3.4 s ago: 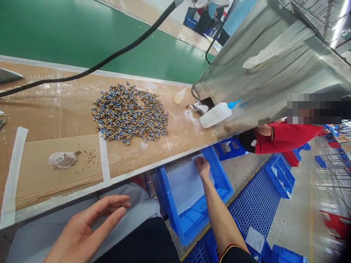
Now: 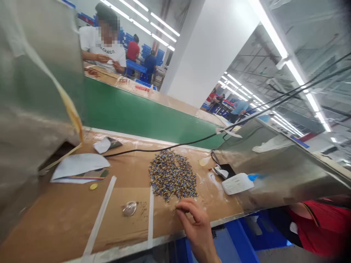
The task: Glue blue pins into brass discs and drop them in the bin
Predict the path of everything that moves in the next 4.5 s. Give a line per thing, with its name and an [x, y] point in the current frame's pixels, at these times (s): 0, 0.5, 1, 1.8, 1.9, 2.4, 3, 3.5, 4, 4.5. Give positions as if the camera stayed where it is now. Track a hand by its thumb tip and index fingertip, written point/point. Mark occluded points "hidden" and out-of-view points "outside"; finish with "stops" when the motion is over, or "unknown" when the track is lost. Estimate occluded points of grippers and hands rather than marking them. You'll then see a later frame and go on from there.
brass disc: hidden [96, 236] [95, 238] [97, 236] [97, 237] [97, 236] [113, 242] [114, 247] stops
blue pin: hidden [138, 203] [134, 205] [132, 207] [133, 206] [137, 200] [124, 236] [124, 241] [124, 243] [120, 246]
right hand: [181, 208]/[177, 208] [145, 202]/[139, 202] [140, 202]/[135, 202] [140, 204]/[133, 204] [141, 203]/[134, 203] [143, 198]/[138, 198] [133, 234]/[127, 232] [133, 236]/[126, 235] [132, 239]/[125, 241] [133, 244]/[121, 249]

